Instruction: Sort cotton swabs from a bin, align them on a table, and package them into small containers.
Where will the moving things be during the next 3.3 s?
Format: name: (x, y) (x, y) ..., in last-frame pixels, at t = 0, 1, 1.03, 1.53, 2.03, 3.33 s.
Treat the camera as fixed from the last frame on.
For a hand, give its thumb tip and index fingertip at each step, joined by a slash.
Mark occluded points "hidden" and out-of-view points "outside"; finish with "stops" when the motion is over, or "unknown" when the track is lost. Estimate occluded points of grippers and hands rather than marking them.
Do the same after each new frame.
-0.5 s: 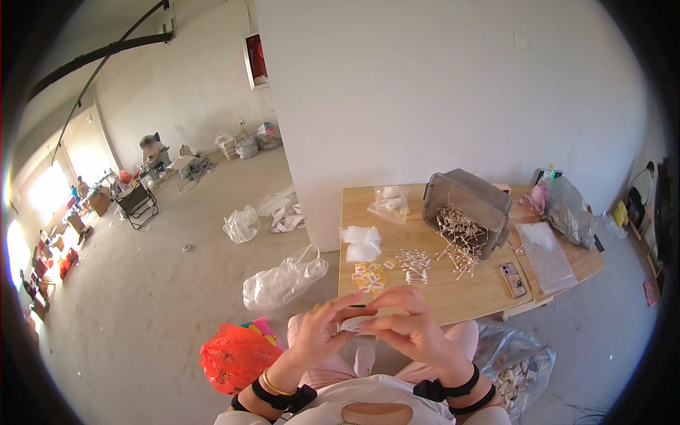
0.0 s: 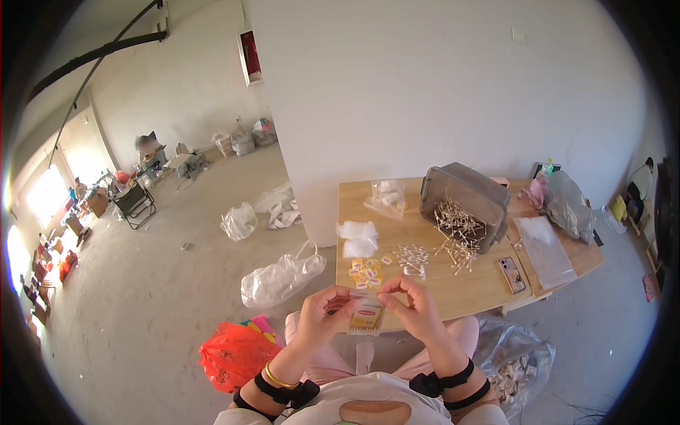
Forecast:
small clear packet of cotton swabs: (367, 317) (374, 300) (375, 300) (375, 312) (378, 313) (381, 300)
left hand: (358, 305)/(357, 289) (371, 293)/(369, 287) (371, 293)/(368, 288) (372, 310)/(364, 311) (375, 310)/(367, 312) (369, 308)/(368, 295)
right hand: (380, 297)/(381, 293) (382, 289)/(386, 288) (382, 290)/(387, 288) (378, 309)/(385, 311) (377, 311)/(386, 313) (389, 305)/(390, 294)

